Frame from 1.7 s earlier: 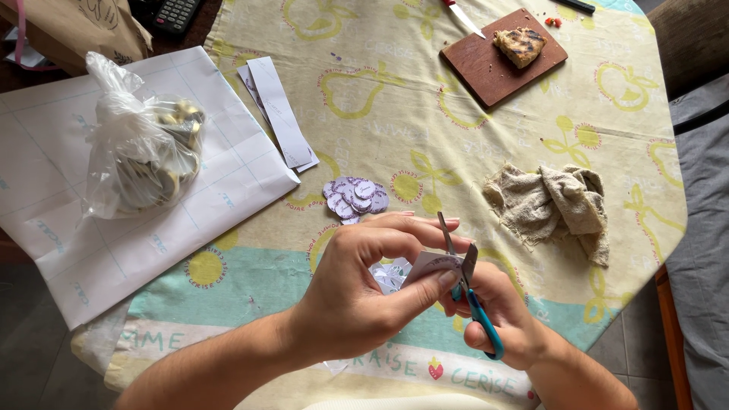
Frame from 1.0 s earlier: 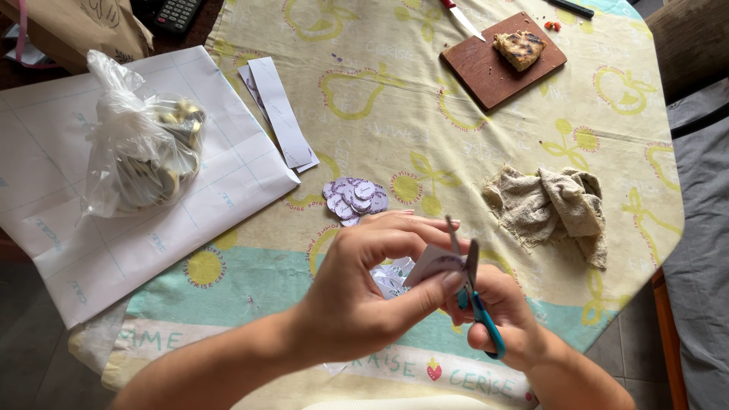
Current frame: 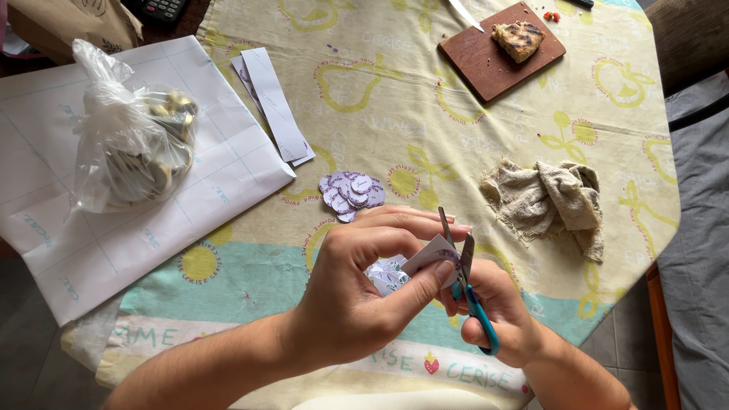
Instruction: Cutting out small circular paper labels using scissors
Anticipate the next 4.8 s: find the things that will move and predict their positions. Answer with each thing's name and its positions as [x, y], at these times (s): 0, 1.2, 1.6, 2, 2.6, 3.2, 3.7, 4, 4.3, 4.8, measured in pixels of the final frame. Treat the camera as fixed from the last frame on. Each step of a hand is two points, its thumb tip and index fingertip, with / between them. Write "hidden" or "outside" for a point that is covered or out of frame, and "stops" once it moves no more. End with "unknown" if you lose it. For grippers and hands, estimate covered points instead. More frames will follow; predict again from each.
teal-handled scissors: [466, 285] [466, 284] [467, 290] [464, 283] [465, 286] [468, 297] [466, 301] [463, 287] stops
small paper label with purple print: [433, 255] [436, 253] [435, 258] [439, 245] [439, 253] [442, 267] [437, 273] [438, 252] [441, 252] [435, 258]
left hand: [453, 265]/[449, 283] [457, 263]/[451, 279] [454, 273]/[449, 277] [448, 259]/[442, 274] [454, 262]/[444, 290] [459, 282]/[439, 293] [452, 288]/[433, 301] [451, 261]/[442, 281] [450, 260]/[443, 288] [451, 266]/[444, 289]
right hand: [472, 330]/[436, 300] [469, 326]/[445, 304] [473, 337]/[462, 319] [467, 326]/[456, 320] [467, 329]/[440, 301] [474, 346]/[428, 289] [476, 352]/[431, 307] [466, 335]/[451, 320] [458, 328]/[433, 302] [466, 335]/[455, 317]

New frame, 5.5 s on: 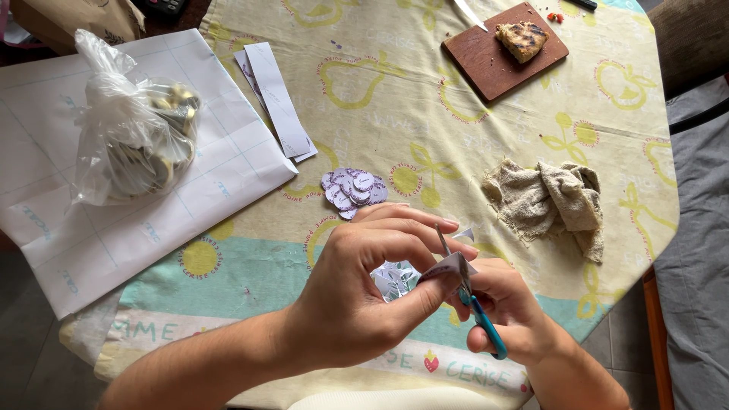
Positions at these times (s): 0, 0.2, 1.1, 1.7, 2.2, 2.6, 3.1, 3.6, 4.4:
teal-handled scissors: [472, 296] [472, 292] [468, 291] [471, 296] [471, 285] [472, 289] [476, 293] [458, 281] [466, 276]
small paper label with purple print: [445, 268] [446, 259] [442, 264] [442, 270] [445, 257] [446, 265] [444, 262] [436, 246] [442, 248]
left hand: [459, 278]/[450, 290] [463, 274]/[452, 280] [458, 273]/[448, 283] [463, 279]/[450, 287] [460, 266]/[454, 272] [466, 274]/[459, 279] [463, 272]/[452, 275] [449, 249]/[434, 229] [455, 252]/[448, 257]
right hand: [477, 345]/[467, 320] [480, 334]/[463, 318] [474, 336]/[459, 314] [477, 345]/[466, 320] [476, 330]/[460, 310] [480, 336]/[457, 309] [482, 338]/[472, 316] [458, 321]/[452, 312] [465, 316]/[450, 296]

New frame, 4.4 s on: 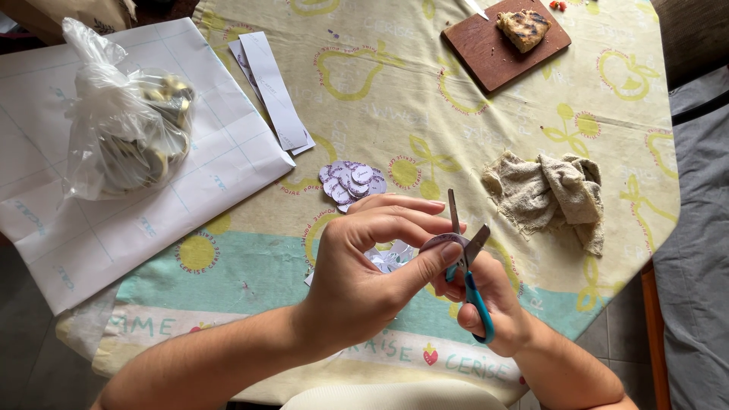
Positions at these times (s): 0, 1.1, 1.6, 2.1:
teal-handled scissors: [467, 271] [472, 284] [473, 283] [507, 248]
small paper label with purple print: [443, 243] [441, 253] [442, 253] [483, 228]
left hand: [457, 247]/[449, 252] [459, 261]/[453, 262] [459, 262]/[451, 263] outside
right hand: [466, 311]/[451, 291] [476, 327]/[467, 311] [479, 328]/[469, 311] [506, 300]/[497, 292]

